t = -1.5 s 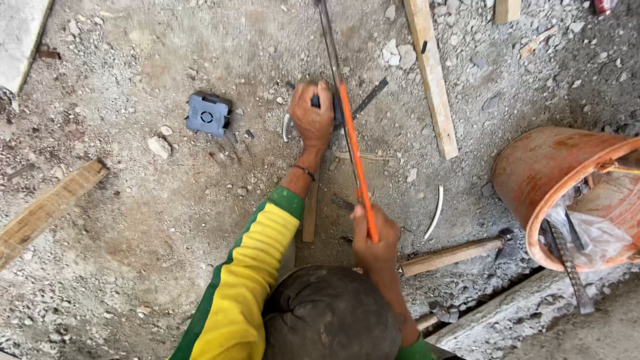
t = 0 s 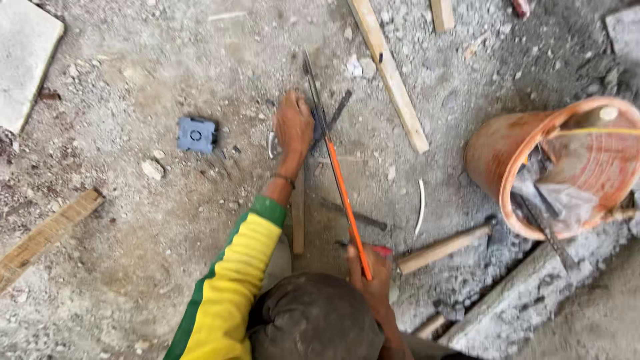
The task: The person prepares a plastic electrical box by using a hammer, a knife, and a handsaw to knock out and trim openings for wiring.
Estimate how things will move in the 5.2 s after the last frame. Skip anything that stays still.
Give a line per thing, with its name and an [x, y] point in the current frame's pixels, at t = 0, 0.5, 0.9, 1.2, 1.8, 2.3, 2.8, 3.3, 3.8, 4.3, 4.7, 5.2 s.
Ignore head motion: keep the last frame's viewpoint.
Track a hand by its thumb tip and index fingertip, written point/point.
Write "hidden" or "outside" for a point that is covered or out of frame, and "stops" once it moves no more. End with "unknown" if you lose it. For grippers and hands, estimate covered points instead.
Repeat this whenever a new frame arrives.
orange hacksaw: [333, 160] [332, 143] [327, 142] [324, 143] [323, 166] [329, 166] [314, 145] [421, 194] [375, 160] [346, 113] [352, 110] [353, 116]
black plastic electrical box: [314, 124] [319, 118] [320, 128] [320, 123] [314, 129] [316, 124] [308, 128] [320, 138] [310, 129] [309, 110] [314, 101] [315, 102]
left hand: [301, 97]/[300, 93] [303, 101]/[304, 97] [302, 103]/[306, 104] [302, 107]/[302, 104] [291, 109]/[296, 109] [290, 99]/[294, 97] [284, 104]/[288, 104] [323, 117]/[325, 98] [298, 107]/[297, 98] [315, 94]/[312, 103] [322, 84]/[317, 92] [320, 88]/[320, 92]
right hand: [351, 249]/[352, 253] [350, 236]/[352, 245] [348, 223]/[353, 234] [344, 228]/[350, 239] [353, 264]/[355, 263] [359, 258]/[359, 246] [339, 229]/[344, 238] [417, 310]/[407, 314] [376, 261]/[369, 269] [345, 202]/[337, 209] [346, 201]/[337, 209] [347, 206]/[338, 214]

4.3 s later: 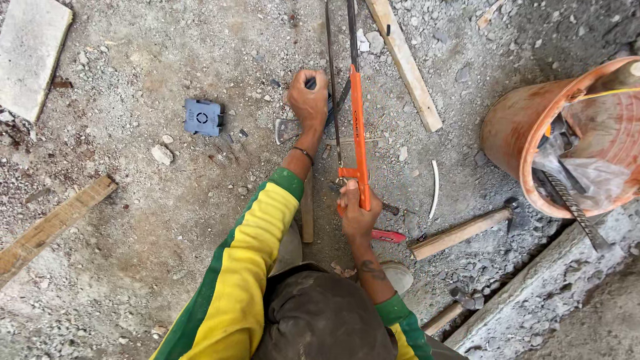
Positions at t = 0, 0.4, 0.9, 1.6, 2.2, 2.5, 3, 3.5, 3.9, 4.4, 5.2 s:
orange hacksaw: [352, 90] [358, 87] [360, 94] [363, 67] [356, 94] [353, 98] [351, 57] [347, 86] [346, 104] [337, 74] [384, 77]
black plastic electrical box: [314, 90] [319, 80] [320, 81] [320, 74] [340, 85] [334, 86] [335, 77] [334, 85] [332, 82] [326, 78] [360, 121]
left hand: [320, 72]/[317, 82] [327, 62]/[322, 70] [325, 66]/[325, 70] [327, 61]/[326, 65] [332, 52]/[329, 55] [325, 58]/[323, 63] [324, 48]/[321, 51] [322, 51]/[320, 54] [320, 45]/[319, 50] [315, 52]/[314, 57] [354, 82]/[360, 89]
right hand: [352, 184]/[343, 192] [352, 183]/[344, 192] [354, 189]/[345, 197] [350, 165]/[346, 155] [349, 158]/[347, 157] [349, 171]/[348, 167] [341, 144]/[339, 149] [345, 175]/[344, 177] [348, 179]/[344, 186] [340, 165]/[342, 175] [387, 173]/[395, 159]

